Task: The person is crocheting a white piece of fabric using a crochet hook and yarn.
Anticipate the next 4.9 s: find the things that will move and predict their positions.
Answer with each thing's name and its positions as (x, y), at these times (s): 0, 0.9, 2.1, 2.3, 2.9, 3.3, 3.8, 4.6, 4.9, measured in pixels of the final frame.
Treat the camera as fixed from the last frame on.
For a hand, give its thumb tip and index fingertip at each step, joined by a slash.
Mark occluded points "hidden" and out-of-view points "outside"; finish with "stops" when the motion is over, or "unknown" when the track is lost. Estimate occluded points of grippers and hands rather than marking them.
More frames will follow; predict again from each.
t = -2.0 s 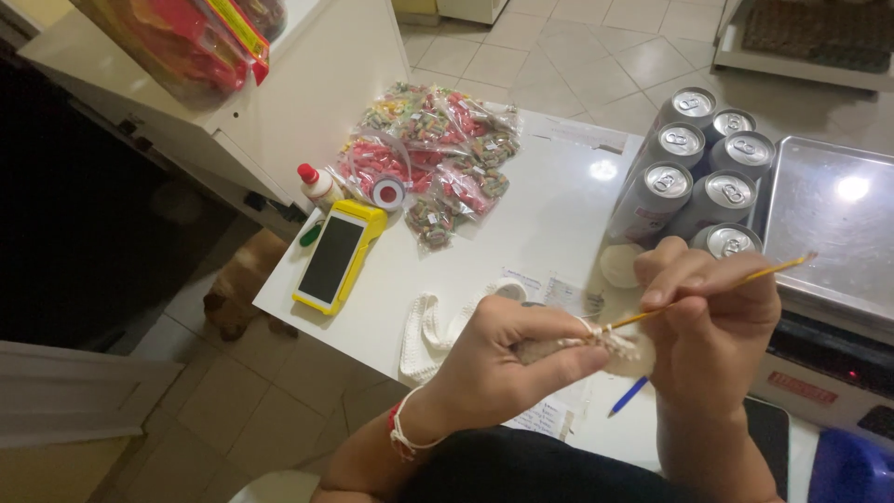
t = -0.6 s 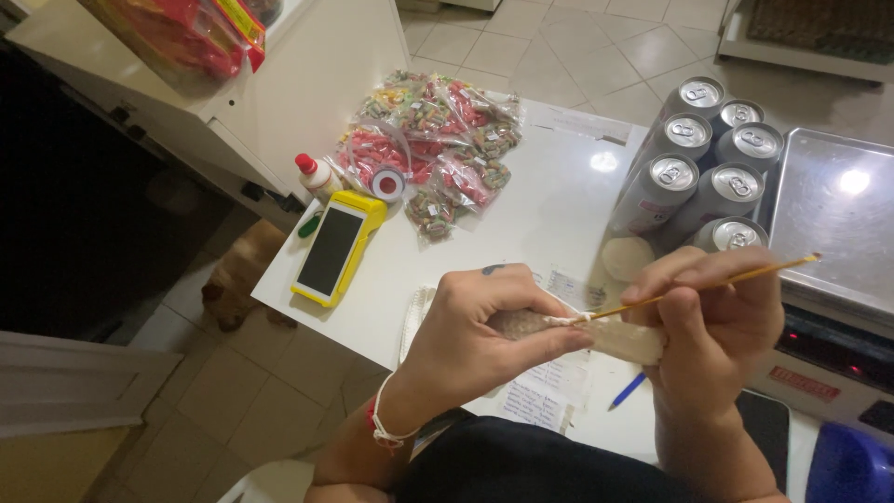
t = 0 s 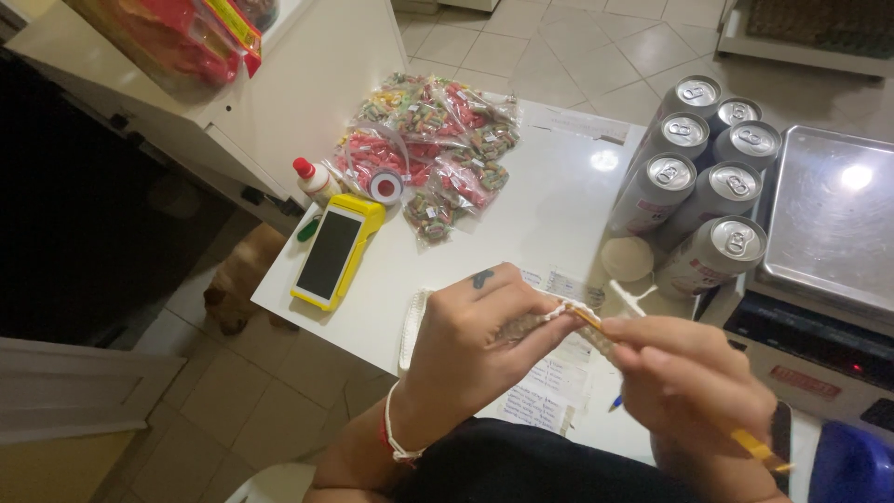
golden crochet hook: (680, 393) (666, 293) (708, 282) (688, 279) (625, 285) (697, 286) (727, 337) (643, 389) (613, 332)
white crocheted fabric strip: (566, 323) (599, 337) (597, 364) (588, 384) (577, 324) (590, 331) (579, 324) (560, 309) (565, 314)
left hand: (578, 320)/(553, 312) (581, 325)/(594, 306) (589, 358)/(593, 368) (584, 365)/(587, 370) (576, 325)/(572, 325) (577, 332)/(571, 310) (571, 317)/(563, 305) (565, 299)/(555, 302) (582, 326)/(595, 290)
right hand: (618, 356)/(636, 355) (673, 284)/(684, 292) (704, 286)/(704, 277) (688, 273)/(686, 272) (626, 276)/(634, 285) (682, 283)/(691, 281) (675, 309)/(717, 322) (605, 354)/(620, 353) (606, 343)/(628, 343)

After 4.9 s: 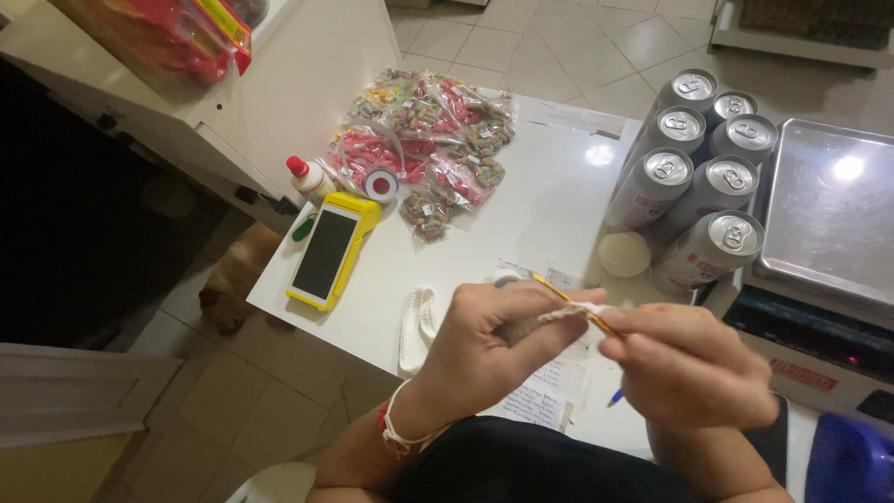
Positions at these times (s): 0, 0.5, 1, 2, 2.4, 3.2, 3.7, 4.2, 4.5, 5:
golden crochet hook: (615, 335) (696, 287) (656, 356) (666, 280) (608, 278) (710, 323) (610, 330) (692, 282) (655, 291) (667, 294)
white crocheted fabric strip: (566, 317) (608, 339) (572, 297) (576, 384) (570, 332) (579, 326) (552, 309) (604, 329) (598, 297) (605, 307)
left hand: (584, 330)/(597, 292) (581, 334)/(590, 328) (579, 291)/(570, 289) (574, 371)/(580, 374) (562, 326)/(554, 334) (571, 321)/(558, 307) (576, 315)/(584, 295) (577, 319)/(583, 310) (573, 278)/(559, 274) (584, 312)/(600, 276)
right hand: (608, 346)/(631, 346) (705, 274)/(708, 280) (618, 330)/(640, 332) (668, 268)/(667, 269) (615, 268)/(623, 277) (687, 305)/(717, 311) (596, 330)/(610, 340) (696, 264)/(705, 281) (653, 292)/(674, 290) (662, 297)/(681, 291)

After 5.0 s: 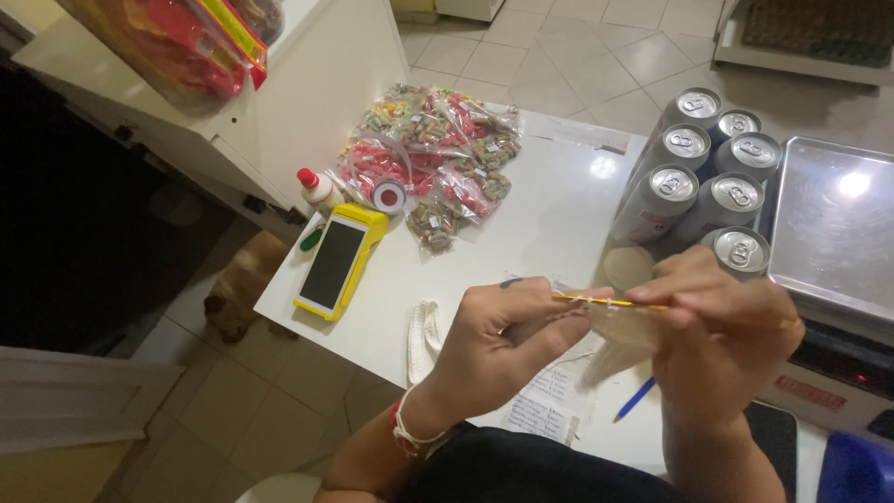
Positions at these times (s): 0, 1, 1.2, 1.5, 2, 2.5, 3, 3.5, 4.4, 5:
golden crochet hook: (668, 309) (621, 277) (623, 287) (666, 292) (693, 346) (646, 335) (655, 276) (618, 341) (683, 289) (620, 293)
white crocheted fabric strip: (608, 321) (580, 336) (575, 328) (587, 338) (576, 328) (585, 321) (613, 333) (566, 304) (599, 394) (587, 342)
left hand: (587, 326)/(602, 290) (570, 334)/(563, 343) (570, 326)/(576, 318) (572, 336)/(569, 318) (570, 322)/(558, 307) (584, 335)/(598, 304) (577, 330)/(584, 318) (571, 307)/(574, 285) (584, 384)/(597, 380) (581, 343)/(582, 343)
right hand: (663, 312)/(682, 306) (627, 262)/(632, 278) (631, 279)/(630, 291) (661, 286)/(660, 292) (653, 326)/(659, 328) (633, 328)/(647, 325) (667, 261)/(666, 274) (593, 330)/(608, 329) (692, 283)/(678, 288) (635, 280)/(625, 291)

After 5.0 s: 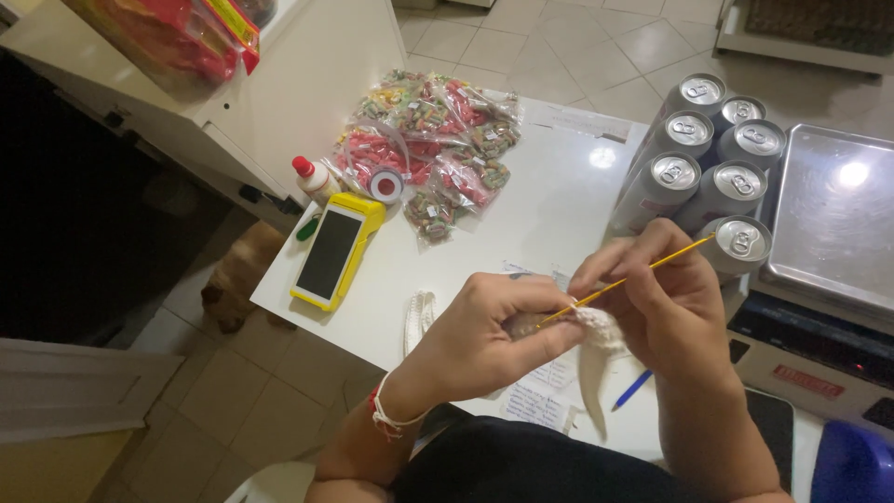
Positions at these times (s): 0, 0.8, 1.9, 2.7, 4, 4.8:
golden crochet hook: (624, 281) (739, 325) (677, 285) (692, 306) (683, 274) (739, 355)
white crocheted fabric strip: (590, 331) (601, 326) (624, 341) (607, 335) (570, 345) (571, 342)
left hand: (584, 332)/(585, 332) (586, 324)/(584, 305) (590, 332)/(600, 309) (591, 342)/(606, 307) (564, 333)/(566, 345) (564, 331)/(566, 338)
right hand: (640, 268)/(630, 279) (708, 301)/(730, 313) (701, 269)/(700, 284) (694, 308)/(701, 299) (694, 258)/(698, 268) (738, 360)/(768, 350)

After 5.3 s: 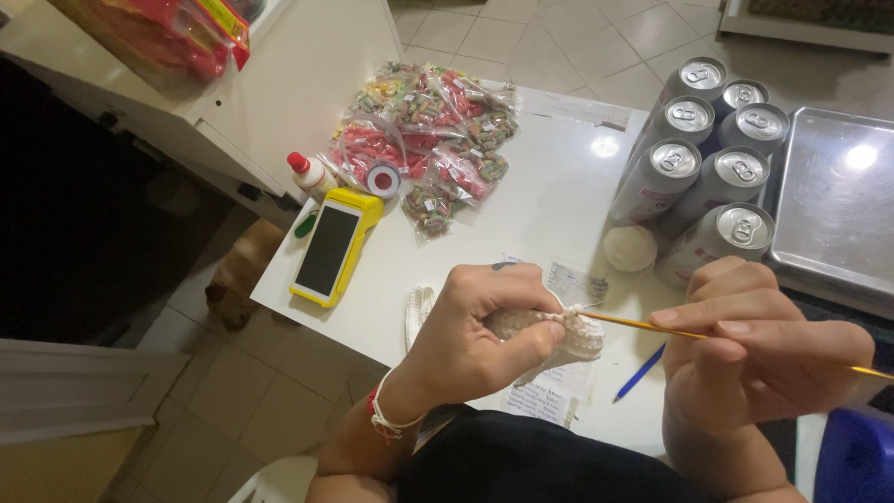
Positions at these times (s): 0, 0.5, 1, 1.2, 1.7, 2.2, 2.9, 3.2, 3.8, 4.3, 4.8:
golden crochet hook: (729, 342) (731, 337) (726, 325) (713, 297) (721, 335) (712, 332) (646, 273) (638, 255) (648, 305) (685, 281) (724, 298)
white crocheted fabric strip: (564, 335) (567, 334) (568, 333) (566, 332) (566, 326) (566, 321) (597, 304) (585, 300) (562, 285) (592, 347) (571, 379)
left hand: (558, 327)/(559, 333) (558, 325)/(558, 332) (557, 321)/(562, 327) (556, 321)/(558, 326) (560, 320)/(558, 323) (558, 318)/(556, 325) (573, 312)/(568, 271) (577, 311)/(570, 255) (573, 302)/(578, 278) (556, 358)/(617, 341) (550, 379)/(604, 382)
right hand: (720, 345)/(757, 336) (722, 339)/(760, 330) (721, 324)/(740, 310) (714, 299)/(731, 287) (706, 334)/(742, 329) (696, 328)/(727, 321) (642, 273)/(628, 281) (631, 244)/(625, 263) (619, 288)/(632, 287) (681, 284)/(666, 281) (706, 299)/(696, 302)

